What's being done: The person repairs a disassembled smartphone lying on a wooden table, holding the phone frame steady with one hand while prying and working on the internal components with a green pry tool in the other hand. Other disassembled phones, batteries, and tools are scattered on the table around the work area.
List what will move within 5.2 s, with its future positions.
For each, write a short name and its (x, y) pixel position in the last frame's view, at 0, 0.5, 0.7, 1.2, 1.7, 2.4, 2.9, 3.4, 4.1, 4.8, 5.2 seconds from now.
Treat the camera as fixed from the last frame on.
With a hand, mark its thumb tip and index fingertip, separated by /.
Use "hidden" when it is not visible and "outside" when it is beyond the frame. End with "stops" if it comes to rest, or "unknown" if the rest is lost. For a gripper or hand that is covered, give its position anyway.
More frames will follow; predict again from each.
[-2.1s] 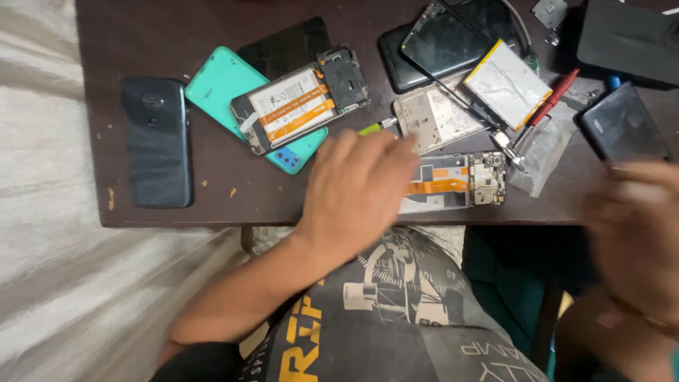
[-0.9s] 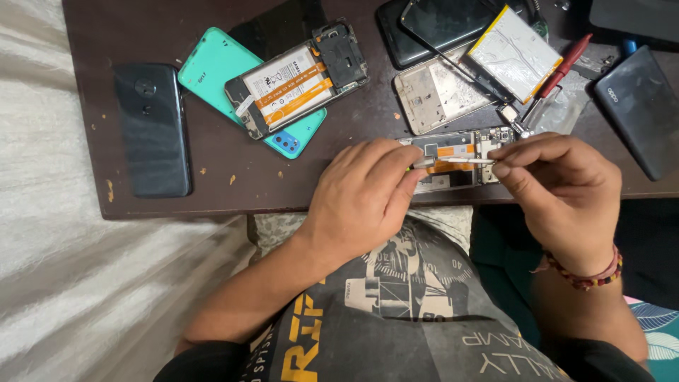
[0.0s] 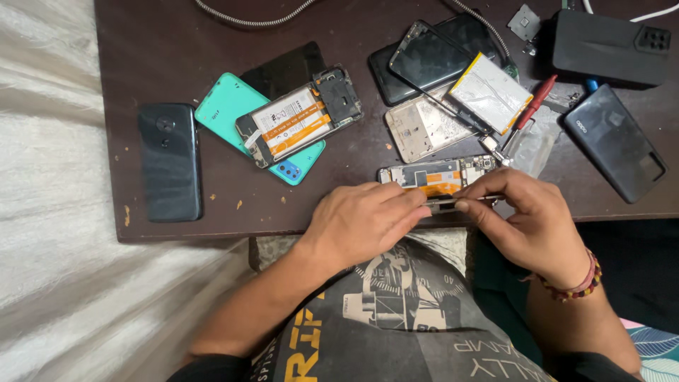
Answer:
green-handled pry knife: (429, 207) (432, 205) hidden hidden hidden (427, 213) (433, 203) (442, 209) (520, 208) (430, 239) (426, 242)
thin metal file: (467, 199) (464, 200) (457, 199) (445, 210) (446, 211) (452, 207) (478, 187) hidden hidden hidden hidden
left hand: (422, 217)/(420, 200) (425, 219)/(421, 200) (424, 218)/(422, 197) (433, 229)/(437, 189) (427, 229)/(433, 202) (423, 230)/(429, 199) (419, 225)/(423, 191) (435, 238)/(430, 195) (376, 223)/(377, 193) (389, 219)/(386, 181) (386, 218)/(383, 180)
right hand: (465, 206)/(472, 198) (458, 214)/(460, 194) (476, 199)/(480, 194) (453, 215)/(462, 207) (465, 214)/(474, 218) (475, 211)/(501, 220) (493, 185)/(517, 181) (470, 202)/(463, 189) (491, 206)/(510, 204) (400, 221)/(414, 220) (397, 220)/(415, 225)

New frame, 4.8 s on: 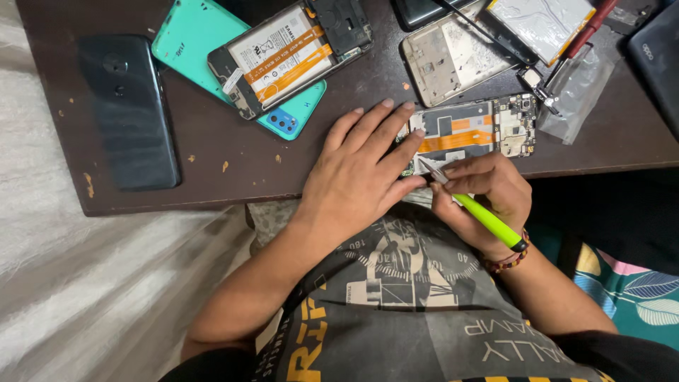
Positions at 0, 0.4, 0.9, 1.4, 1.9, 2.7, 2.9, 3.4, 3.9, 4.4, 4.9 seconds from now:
green-handled pry knife: (475, 209) (467, 212) (477, 222) (505, 217) (488, 201) (471, 212) (472, 214) (492, 219) (429, 197) (437, 199) (443, 221)
open phone frame with orange flex cable, no battery: (467, 135) (467, 134) (465, 145) (469, 143) (474, 130) (469, 133) (473, 134) (474, 140) (497, 145) stops
left hand: (422, 185)/(419, 134) (418, 183)/(415, 133) (418, 193)/(414, 143) (423, 190)/(419, 138) (429, 176)/(425, 127) (425, 180)/(420, 132) (428, 182)/(423, 132) (428, 190)/(424, 136) (462, 200)/(467, 172) (476, 198)/(482, 167) (489, 228)/(494, 203)
right hand: (434, 186)/(455, 185) (428, 184)/(453, 191) (437, 190)/(458, 196) (461, 192)/(481, 191) (443, 179)/(465, 181) (432, 187)/(455, 191) (433, 187)/(455, 192) (448, 196)/(471, 199) (446, 193)/(453, 197) (492, 189)/(519, 158) (493, 221)/(491, 205)

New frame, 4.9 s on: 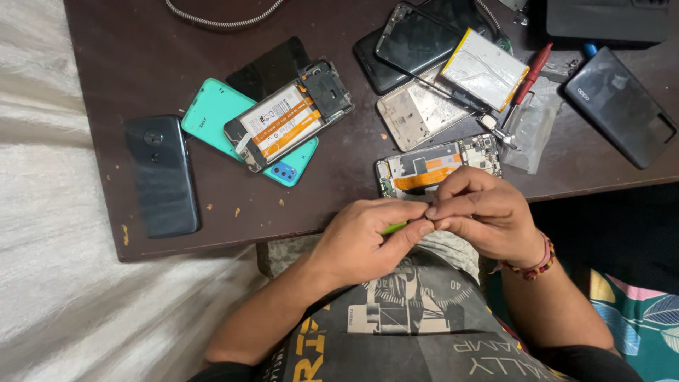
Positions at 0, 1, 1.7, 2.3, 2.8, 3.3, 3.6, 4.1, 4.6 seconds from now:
green-handled pry knife: (395, 227) (405, 216) (418, 224) (422, 233) (423, 218) (428, 220) (424, 223) (428, 212) (415, 219)
thin metal file: hidden (516, 243) (498, 206) (477, 230) (473, 211) (447, 218) (449, 216) hidden hidden
left hand: (426, 229)/(430, 211) (419, 222)/(428, 190) (424, 235)/(425, 222) (426, 248)/(428, 226) (428, 231)/(428, 213) (436, 231)/(435, 214) (439, 233)/(443, 207) (433, 228)/(440, 193) (434, 232)/(419, 205)
right hand: (439, 227)/(433, 214) (486, 215)/(470, 198) (466, 217)/(466, 207) (441, 246)/(441, 229) (493, 213)/(499, 206) (452, 223)/(457, 209) (454, 227)/(459, 212) (471, 203)/(474, 194) (437, 206)/(432, 196)

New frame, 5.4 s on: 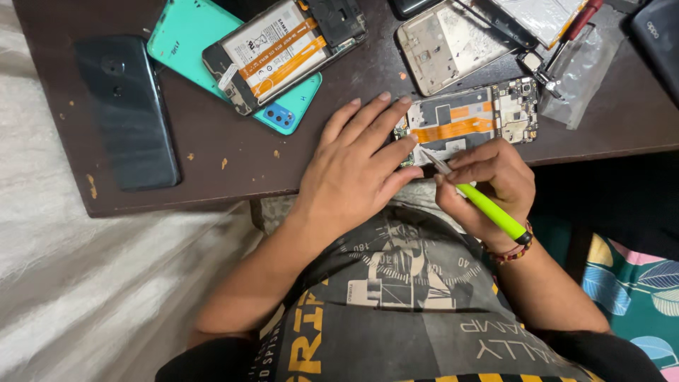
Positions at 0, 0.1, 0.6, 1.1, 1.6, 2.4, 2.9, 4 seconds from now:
green-handled pry knife: (481, 201) (479, 198) (467, 196) (466, 203) (475, 200) stops

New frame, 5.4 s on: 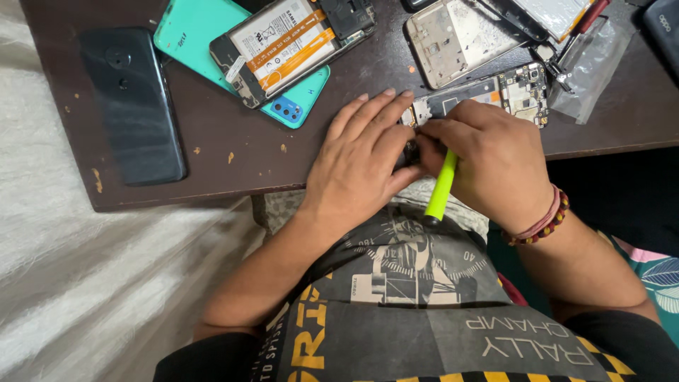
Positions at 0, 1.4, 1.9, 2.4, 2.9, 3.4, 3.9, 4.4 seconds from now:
green-handled pry knife: (446, 178) (431, 181) (519, 165) (481, 184) (444, 189) (446, 190) (472, 189) (555, 191)
open phone frame with orange flex cable, no battery: (477, 99) (486, 100) (479, 103) (481, 104) (482, 94) (490, 91) (490, 93) (487, 105)
left hand: (421, 171)/(406, 133) (419, 175)/(405, 148) (430, 171)/(425, 129) (434, 166)/(432, 113) (433, 168)/(426, 115) (432, 174)/(426, 116) (433, 173)/(432, 116) (439, 166)/(430, 110)
right hand: (422, 146)/(428, 130) (434, 152)/(437, 151) (478, 128)/(480, 117) (454, 154)/(455, 141) (451, 149)/(450, 135) (448, 155)/(462, 140) (456, 162)/(468, 143) (504, 153)/(512, 151)

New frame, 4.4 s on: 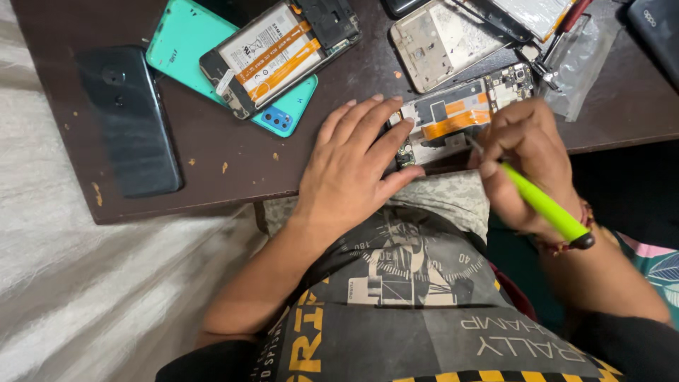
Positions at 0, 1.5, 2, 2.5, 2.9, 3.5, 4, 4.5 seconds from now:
green-handled pry knife: (530, 195) (479, 202) (480, 203) (478, 205) (481, 206) (487, 198) (480, 197) (477, 202)
open phone frame with orange flex cable, no battery: (462, 114) (466, 117) (472, 119) (473, 122) (475, 125) (470, 120) stops
right hand: (480, 159)/(488, 157) (440, 173)/(458, 180) (440, 174)/(461, 179) (439, 176)/(460, 181) (440, 179)/(459, 183) (441, 178)/(461, 178) (438, 174)/(461, 177) (439, 174)/(461, 182)

